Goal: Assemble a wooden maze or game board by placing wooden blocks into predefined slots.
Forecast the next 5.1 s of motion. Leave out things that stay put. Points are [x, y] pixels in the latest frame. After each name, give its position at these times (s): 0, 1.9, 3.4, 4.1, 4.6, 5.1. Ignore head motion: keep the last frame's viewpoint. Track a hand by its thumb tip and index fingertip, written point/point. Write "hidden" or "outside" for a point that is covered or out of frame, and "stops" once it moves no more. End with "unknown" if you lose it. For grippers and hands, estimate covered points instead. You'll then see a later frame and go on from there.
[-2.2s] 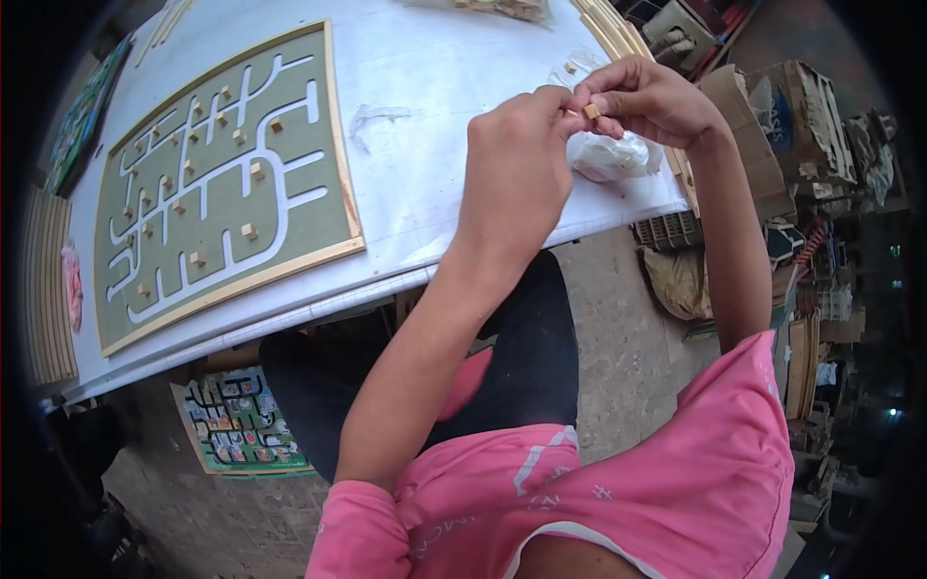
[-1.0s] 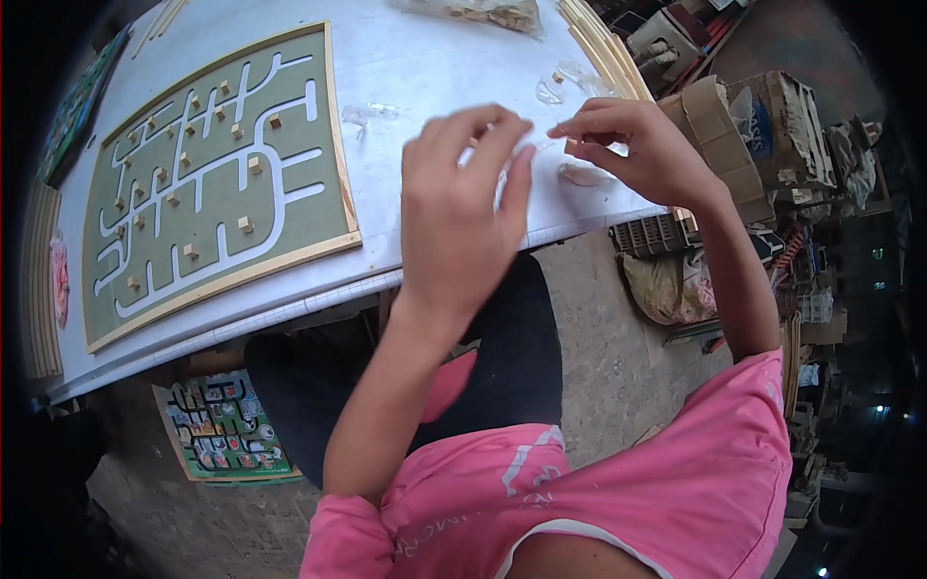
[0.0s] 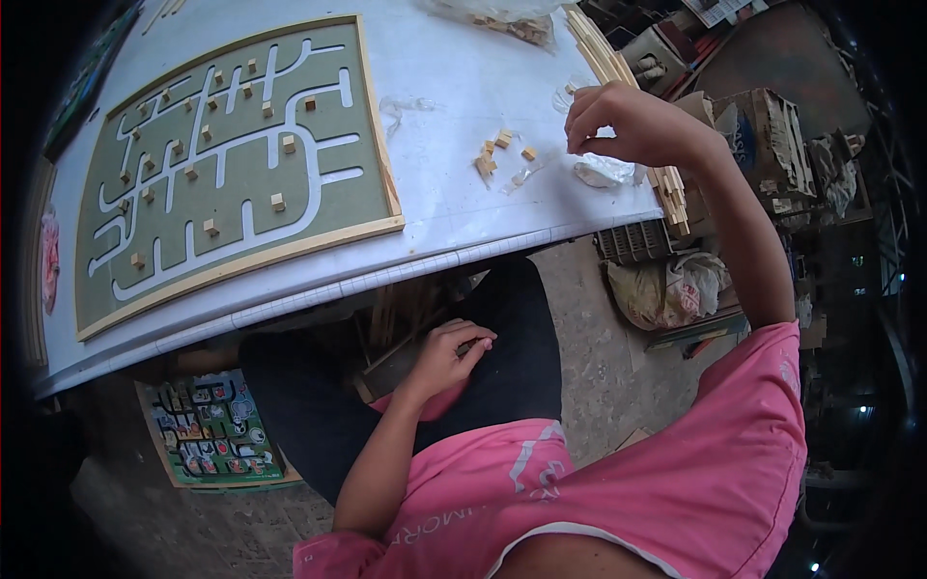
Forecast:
small wooden cube: hidden hidden hidden [553, 119] [480, 121] [492, 191]
left hand: [487, 342]/[492, 337] [588, 399]/[595, 374] [492, 375]/[496, 367] [500, 414]/[515, 387] [447, 199]/[444, 131] [481, 264]/[484, 187]
right hand: [585, 155]/[577, 153] [577, 153]/[571, 151] [603, 161]/[592, 168] [564, 110]/[538, 115] [505, 111]/[467, 107] [508, 199]/[489, 170]

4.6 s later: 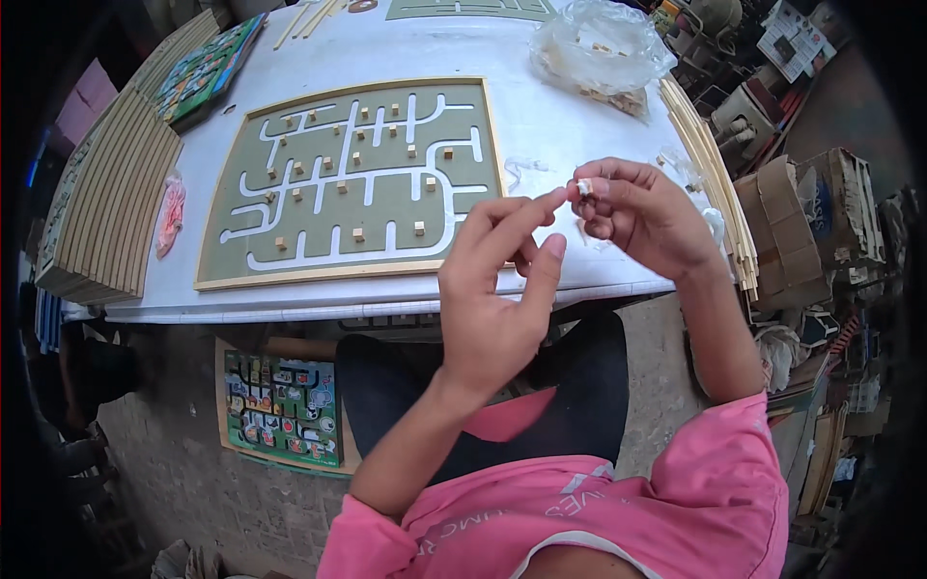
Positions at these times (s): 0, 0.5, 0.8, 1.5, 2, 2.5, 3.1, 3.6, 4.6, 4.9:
small wooden cube: [584, 188] [588, 243] [591, 240] [596, 214] [529, 132] [491, 124] [454, 145] stops
small wooden cube: [448, 152] [448, 152] [448, 152] [448, 152] hidden hidden [359, 286] [360, 287] [368, 289] [371, 290]
left hand: [556, 245]/[558, 195] [574, 296]/[582, 239] [594, 307]/[605, 248] [526, 247]/[523, 180] [437, 137]/[449, 66] [433, 115]/[419, 42] [332, 300]/[253, 251] [335, 296]/[260, 251] [342, 295]/[267, 249] [343, 296]/[269, 249]
right hand: [602, 182]/[575, 176] [599, 250]/[587, 227] [610, 253]/[607, 228] [609, 217]/[599, 203] [544, 130]/[531, 122] [499, 123]/[494, 122] [466, 143]/[454, 139] [471, 146]/[459, 142] stops

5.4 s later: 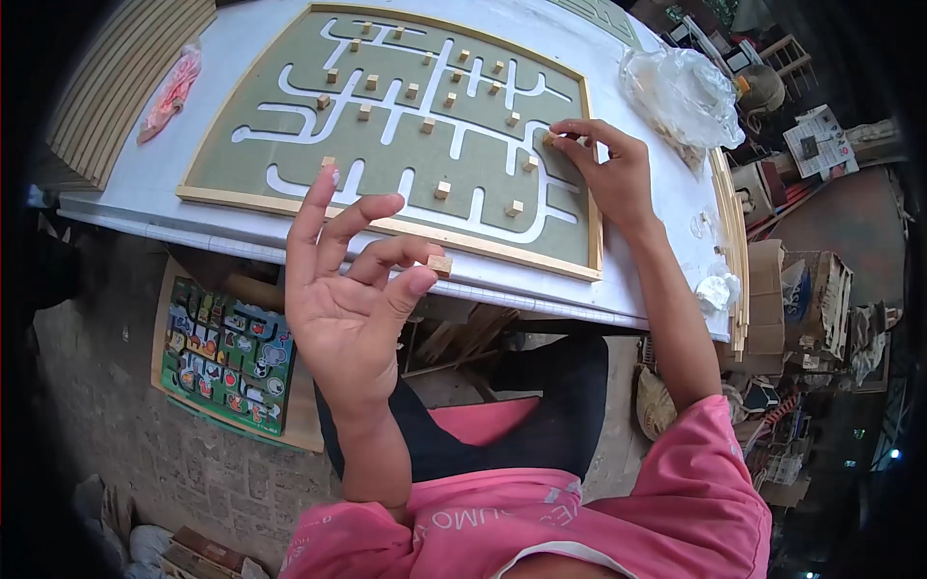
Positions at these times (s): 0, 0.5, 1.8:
left hand: [432, 270]/[331, 172] [431, 273]/[333, 175] [442, 349]/[448, 374]
right hand: [564, 144]/[556, 133] [565, 142]/[561, 130] [474, 330]/[470, 344]

